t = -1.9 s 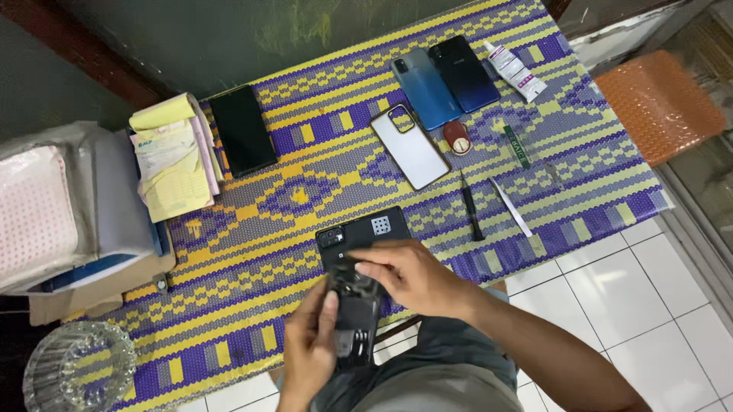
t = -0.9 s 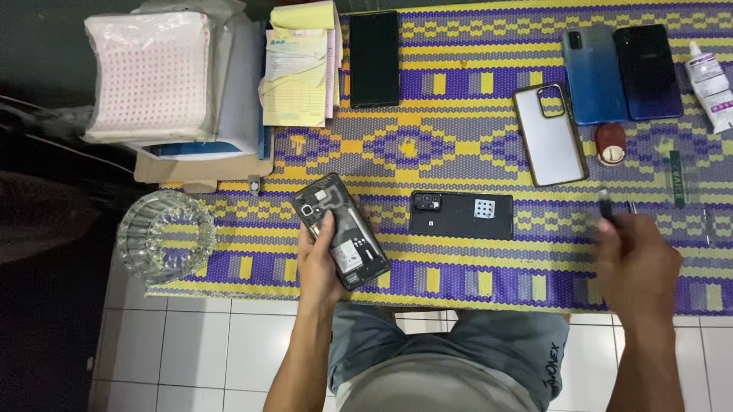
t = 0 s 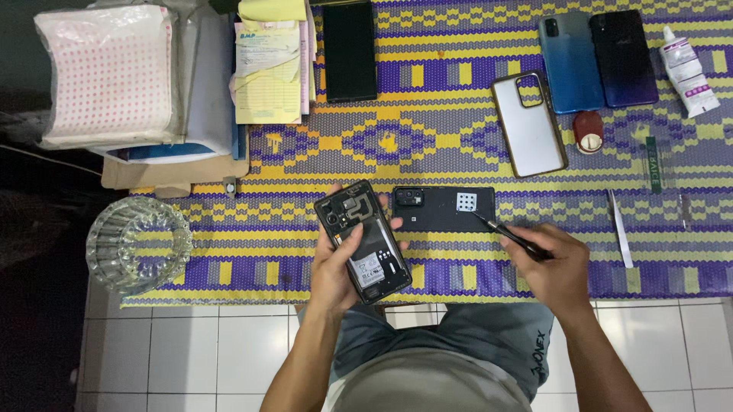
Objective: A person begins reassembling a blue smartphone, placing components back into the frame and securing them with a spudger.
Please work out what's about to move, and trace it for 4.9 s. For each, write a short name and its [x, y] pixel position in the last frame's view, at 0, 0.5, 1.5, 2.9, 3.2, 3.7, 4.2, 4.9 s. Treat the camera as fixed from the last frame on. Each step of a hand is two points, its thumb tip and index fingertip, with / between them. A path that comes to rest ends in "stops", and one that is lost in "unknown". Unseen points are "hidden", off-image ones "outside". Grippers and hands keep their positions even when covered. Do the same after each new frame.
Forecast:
black smartphone with exposed internals: [363, 241] [365, 243] [386, 264] [388, 268] [389, 267] [387, 264] [389, 264] [385, 268]
black precision screwdriver: [513, 238] [517, 236] [451, 270] [450, 269] [455, 273] [441, 264] hidden hidden
left hand: [361, 230]/[343, 186] [366, 233]/[345, 187] [390, 239]/[422, 231] [394, 244]/[422, 240] [395, 244]/[423, 237] [395, 248]/[419, 237] [394, 240]/[398, 237] [395, 245]/[389, 238]
right hand: [506, 237]/[508, 226] [513, 237]/[513, 227] [459, 275]/[466, 258] [461, 276]/[457, 259] [458, 271]/[456, 258] [456, 267]/[440, 254] [443, 250]/[425, 250] [428, 251]/[424, 258]

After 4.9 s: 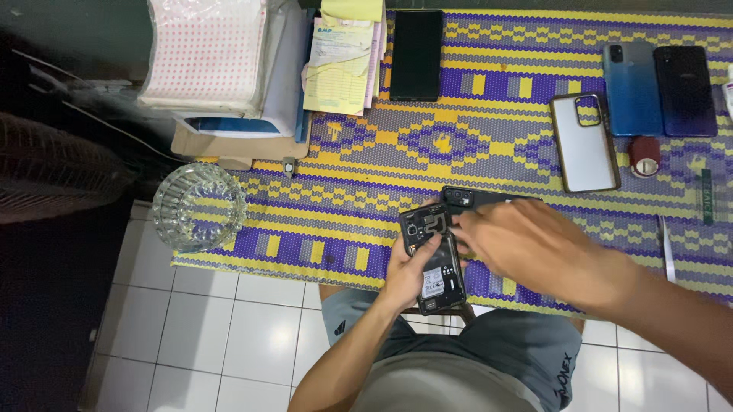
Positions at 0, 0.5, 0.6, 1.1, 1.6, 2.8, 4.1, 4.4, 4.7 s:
black smartphone with exposed internals: [433, 257] [433, 258] [431, 258] [433, 260] [440, 262] [443, 257] [455, 261] [454, 257] [462, 255]
black precision screwdriver: hidden hidden hidden hidden [501, 226] [566, 252] [511, 280] [513, 280] [504, 263]
left hand: [446, 237]/[440, 230] [442, 233]/[440, 218] [448, 237]/[443, 222] [451, 244]/[445, 228] [449, 229]/[454, 213] [460, 251]/[438, 202] [471, 249]/[456, 200] [472, 247]/[456, 199] [491, 281]/[465, 201]
right hand: [489, 240]/[483, 247] [483, 234]/[475, 236] [482, 236]/[459, 230] [486, 233]/[463, 229] [513, 226]/[496, 219] [549, 254]/[560, 241] [493, 275]/[495, 260] [498, 276]/[497, 261] [513, 276]/[493, 265]

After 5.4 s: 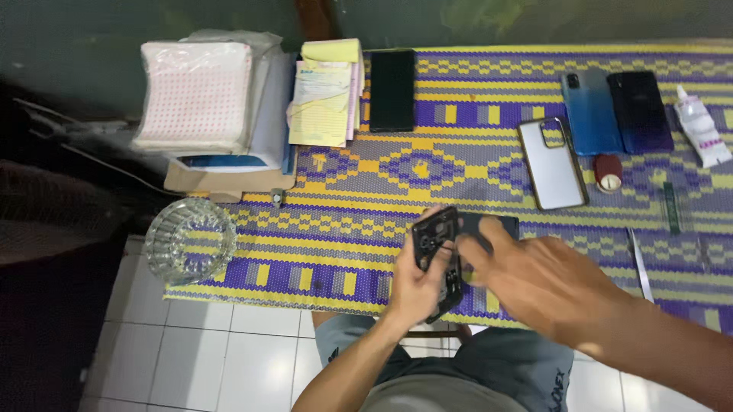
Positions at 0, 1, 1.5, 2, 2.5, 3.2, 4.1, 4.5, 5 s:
black smartphone with exposed internals: [439, 263] [444, 267] [441, 266] [436, 272] [409, 275] [413, 274] [440, 294] stops
black precision screwdriver: hidden hidden [483, 261] [501, 248] [533, 261] [525, 262] [496, 301] stops
left hand: [447, 246]/[439, 209] [452, 246]/[447, 209] [451, 245]/[446, 209] [450, 255]/[445, 213] [414, 252]/[408, 220] [419, 252]/[414, 216] [449, 287]/[452, 233] [449, 283]/[453, 233] [445, 275]/[453, 231]
right hand: [490, 273]/[473, 256] [545, 277]/[468, 239] [505, 273]/[505, 274] [508, 253]/[488, 249] [523, 263]/[527, 250] [519, 264]/[516, 251] [476, 297]/[469, 287] stops

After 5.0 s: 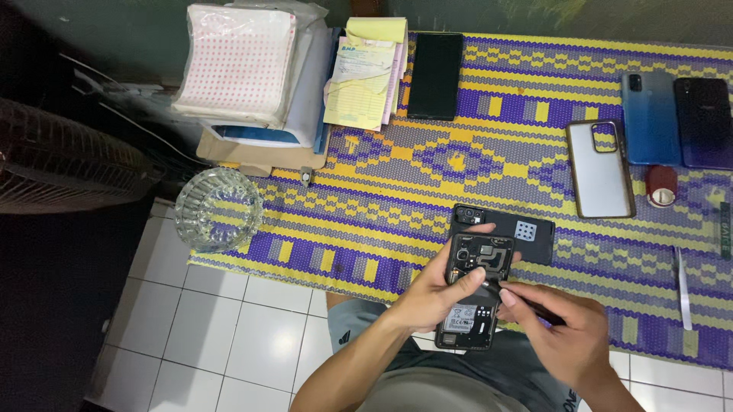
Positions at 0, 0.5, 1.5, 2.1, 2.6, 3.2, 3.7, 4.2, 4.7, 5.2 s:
black smartphone with exposed internals: [474, 291] [472, 291] [472, 287] [476, 278] [480, 264] [479, 245] [477, 240] [478, 244] [474, 258] [437, 274]
black precision screwdriver: [528, 303] [529, 301] [514, 306] [503, 284] [506, 266] [508, 255] [519, 270] [514, 277] [557, 265] [565, 272]
left hand: [483, 274]/[493, 229] [465, 256]/[490, 227] [482, 261]/[494, 229] [484, 263]/[495, 210] [490, 248]/[500, 200] [497, 231]/[496, 189] [498, 237]/[492, 195] [494, 243]/[493, 205] [495, 244]/[483, 208] [441, 251]/[432, 218]
right hand: [506, 297]/[503, 285] [519, 302]/[515, 290] [499, 304]/[499, 292] [501, 299]/[489, 252] [545, 281]/[502, 242] [553, 281]/[535, 272] [531, 277]/[506, 254] [511, 271]/[534, 303] [551, 273]/[523, 252] [551, 274]/[557, 262]

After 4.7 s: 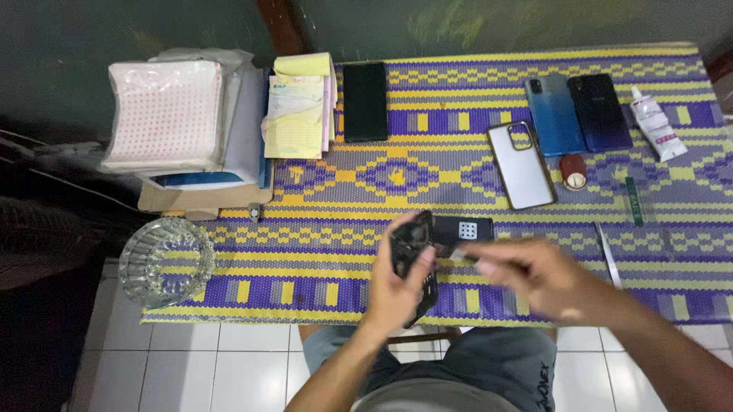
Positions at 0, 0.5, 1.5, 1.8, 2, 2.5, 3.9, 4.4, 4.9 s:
black smartphone with exposed internals: [413, 265] [387, 287] [417, 291] [415, 289] [415, 289] [416, 288] [417, 276] [415, 274] [410, 260]
black precision screwdriver: [487, 259] [503, 263] [465, 281] [463, 276] [463, 275] [464, 274] hidden [455, 249] [454, 249]
left hand: [428, 250]/[414, 218] [386, 264]/[375, 234] [428, 270]/[421, 237] [424, 263]/[419, 235] [424, 263]/[419, 236] [425, 262]/[419, 234] [438, 261]/[428, 226] [432, 251]/[425, 220] [426, 251]/[422, 226]
right hand: [482, 268]/[458, 252] [493, 267]/[495, 255] [455, 275]/[452, 267] [451, 271]/[449, 264] [450, 270]/[448, 265] [451, 269]/[449, 263] [499, 265]/[464, 260] [489, 260]/[461, 239] [484, 262]/[454, 246]

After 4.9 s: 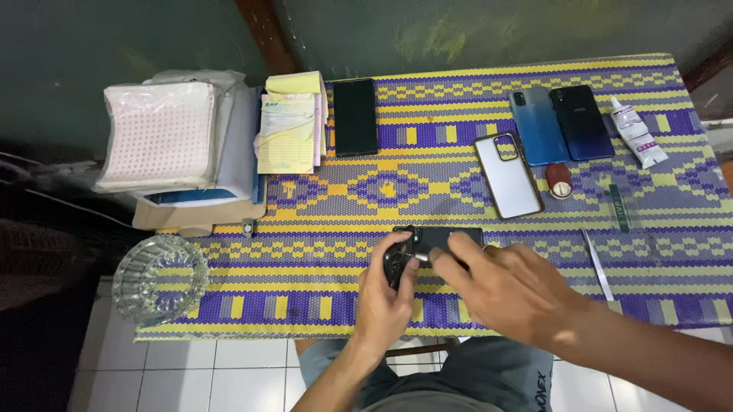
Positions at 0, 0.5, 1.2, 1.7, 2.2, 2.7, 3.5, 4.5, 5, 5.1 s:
black smartphone with exposed internals: [399, 272] [404, 273] [406, 271] [368, 297] [382, 299] [400, 312] [399, 310] [400, 303] stops
black precision screwdriver: [441, 261] [445, 269] [467, 258] [510, 260] [506, 264] [481, 292] [480, 287] [472, 282] [454, 267] [458, 267]
left hand: [415, 263]/[410, 239] [416, 263]/[415, 241] [427, 266]/[420, 240] [373, 272]/[357, 250] [391, 279]/[375, 253] [406, 304]/[406, 240] [418, 306]/[418, 243] [425, 302]/[419, 243] [431, 299]/[419, 238] [428, 296]/[417, 236]
right hand: [471, 272]/[441, 258] [437, 289]/[434, 252] [455, 261]/[445, 261] [499, 265]/[499, 253] [497, 268]/[496, 256] [473, 292]/[470, 277] [474, 283]/[469, 276] [471, 284]/[467, 274] [461, 277]/[449, 262] [447, 292]/[456, 255]

